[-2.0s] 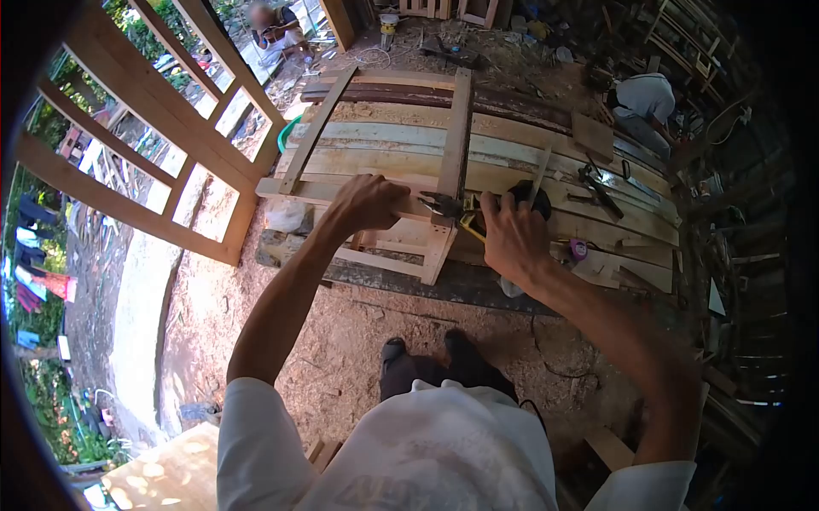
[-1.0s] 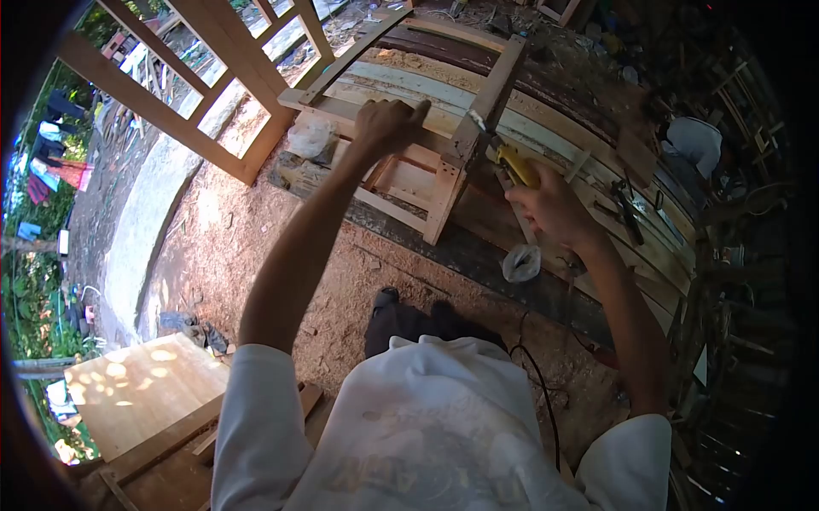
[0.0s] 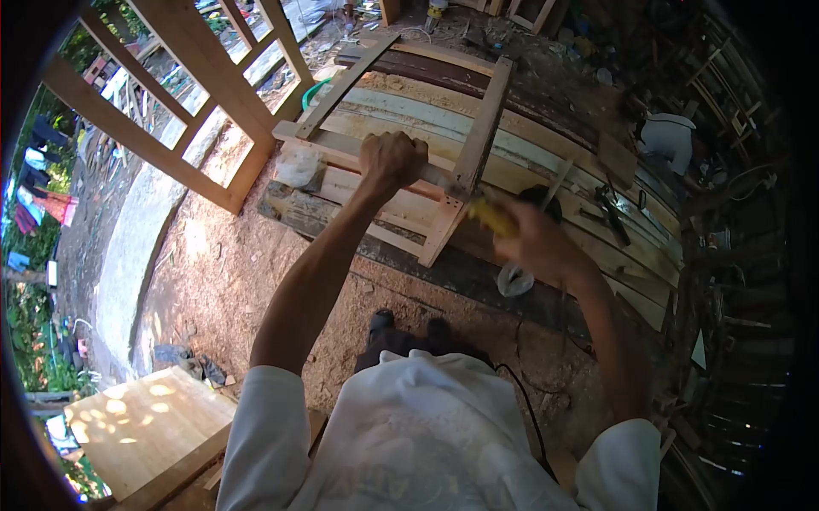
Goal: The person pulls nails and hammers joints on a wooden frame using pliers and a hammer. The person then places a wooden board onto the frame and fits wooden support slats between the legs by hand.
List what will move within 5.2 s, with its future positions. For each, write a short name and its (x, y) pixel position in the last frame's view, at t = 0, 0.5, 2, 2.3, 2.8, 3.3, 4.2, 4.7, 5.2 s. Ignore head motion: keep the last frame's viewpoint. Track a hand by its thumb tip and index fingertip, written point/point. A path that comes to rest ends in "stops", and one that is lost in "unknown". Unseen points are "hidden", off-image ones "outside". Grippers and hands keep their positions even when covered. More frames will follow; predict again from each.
yellow-handled pliers: (484, 210) (484, 202) (536, 311) stops
hammer with light wooden handle: hidden hidden (569, 290) (586, 296) (536, 217) (510, 224) (533, 203) (535, 210) (523, 210)
left hand: (419, 138)/(406, 154) (416, 140)/(404, 157) (567, 268)/(562, 268) (589, 256)/(594, 246) (428, 191)/(422, 154) (447, 209)/(426, 170) stops
right hand: (506, 236)/(493, 209) (511, 226)/(508, 198) (568, 309)/(575, 305) (580, 288)/(575, 287) (534, 219)/(526, 214) (503, 230)/(515, 229) (529, 205)/(523, 232) (530, 210)/(519, 226) (518, 210)/(519, 221)

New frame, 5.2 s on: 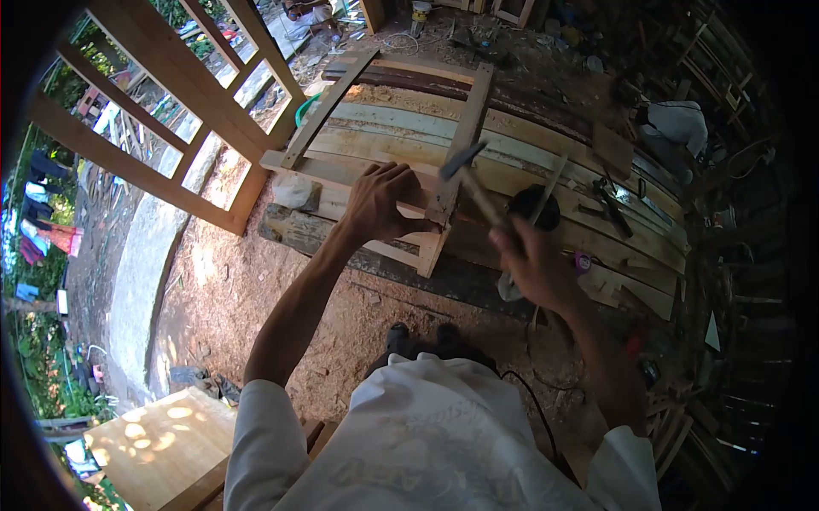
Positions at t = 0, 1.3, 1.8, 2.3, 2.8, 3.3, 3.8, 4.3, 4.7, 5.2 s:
hammer with light wooden handle: (502, 227) (510, 212) (519, 224) (525, 218) (509, 232) (489, 243) (505, 215) (490, 243) (492, 232) (521, 205)
right hand: (495, 230)/(500, 238) (502, 220)/(508, 220) (510, 220)/(507, 246) (509, 223)/(502, 248) (504, 225)/(507, 251) (478, 247)/(488, 265) (495, 233)/(507, 239) (486, 245)/(497, 245) (486, 237)/(500, 244) (502, 217)/(512, 225)

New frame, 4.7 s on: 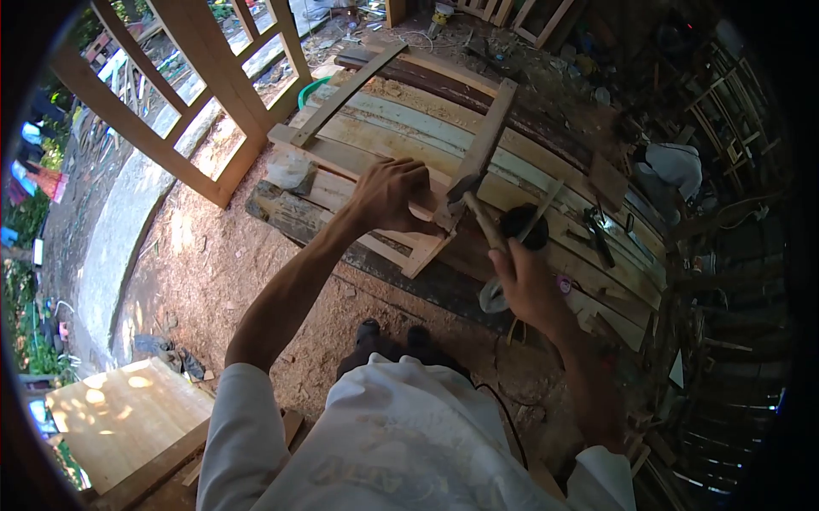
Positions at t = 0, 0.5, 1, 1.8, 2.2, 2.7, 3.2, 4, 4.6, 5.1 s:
hammer with light wooden handle: (500, 248) (538, 227) (498, 248) (515, 244) (504, 251) (501, 255) (549, 230) (511, 249) (506, 250) (515, 242)
right hand: (495, 252)/(506, 260) (518, 236)/(524, 244) (499, 251)/(510, 251) (521, 236)/(507, 248) (506, 245)/(508, 265) (492, 254)/(496, 275) (545, 229)/(529, 256) (513, 251)/(505, 257) (521, 247)/(513, 262) (513, 261)/(510, 275)

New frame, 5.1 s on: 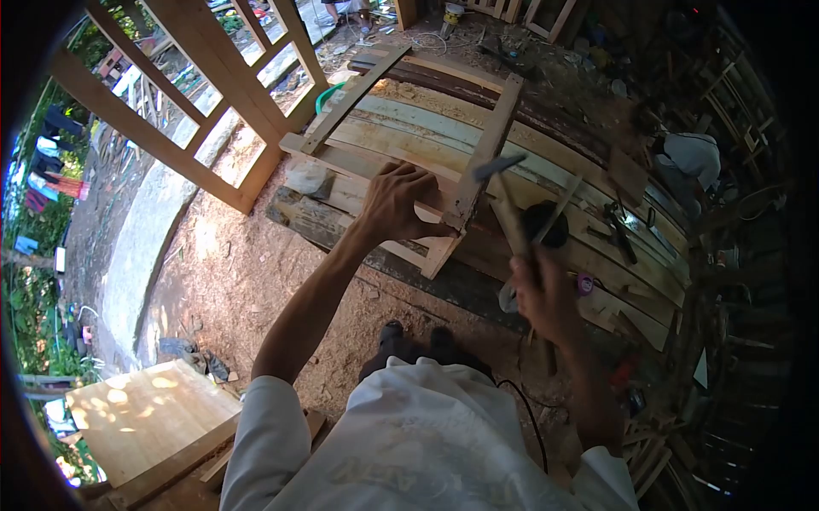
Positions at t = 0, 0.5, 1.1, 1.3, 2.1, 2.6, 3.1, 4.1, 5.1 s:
hammer with light wooden handle: (520, 239) (537, 232) (507, 233) (505, 235) (551, 213) (514, 236) (545, 203) (541, 206) (515, 232)
right hand: (518, 258)/(516, 272) (514, 258)/(526, 271) (506, 255)/(514, 261) (506, 252)/(509, 268) (535, 231)/(536, 256) (515, 247)/(518, 258) (538, 231)/(545, 234) (534, 233)/(547, 244) (519, 247)/(527, 240)

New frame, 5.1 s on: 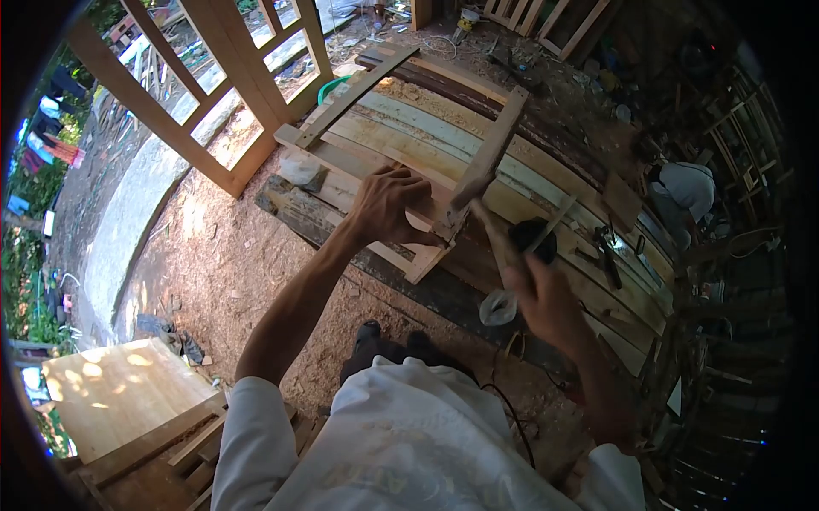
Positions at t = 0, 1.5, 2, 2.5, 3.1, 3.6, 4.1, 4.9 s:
yellow-handled pliers: (516, 342) (526, 339) (539, 337) (504, 269) (466, 253) (467, 245) (450, 233) (438, 235)
hammer with light wooden handle: (507, 253) (554, 332) (554, 336) (554, 336) hidden hidden hidden hidden
left hand: (436, 239)/(418, 202) (518, 345)/(514, 336) (528, 349)/(525, 336) (506, 297)/(494, 282) (461, 283)/(473, 267) (439, 242)/(434, 204) (430, 240)/(417, 203) (429, 244)/(422, 210)
right hand: (508, 268)/(517, 261) (545, 342)/(550, 335) (536, 350)/(529, 350) (520, 286)/(515, 261) (476, 274)/(504, 225) (479, 269)/(502, 239) (447, 279)/(485, 260) (421, 274)/(470, 265)

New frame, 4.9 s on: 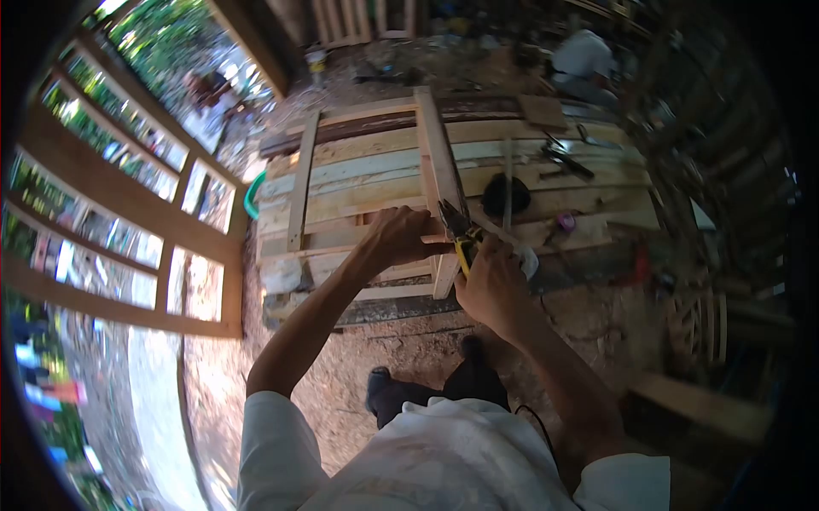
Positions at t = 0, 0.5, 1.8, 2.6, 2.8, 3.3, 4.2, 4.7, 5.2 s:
yellow-handled pliers: (461, 238) (451, 244) (467, 241) (476, 232) (500, 225) (558, 223) (584, 248) hidden hidden
hammer with light wooden handle: hidden hidden hidden hidden hidden hidden (579, 241) (611, 177) (547, 227)
left hand: (452, 252)/(426, 231) (436, 256)/(426, 227) (434, 241)/(431, 225) (449, 245)/(423, 229) (451, 230)/(453, 206) (469, 207)/(466, 205) (571, 248)/(562, 256) (562, 214)/(553, 197) (460, 242)/(424, 217)
right hand: (464, 277)/(493, 243) (440, 269)/(472, 266) (480, 274)/(504, 244) (498, 250)/(500, 217) (509, 248)/(513, 223) (562, 245)/(563, 230) (586, 261)/(590, 244) (578, 197)/(573, 206) (536, 230)/(530, 220)

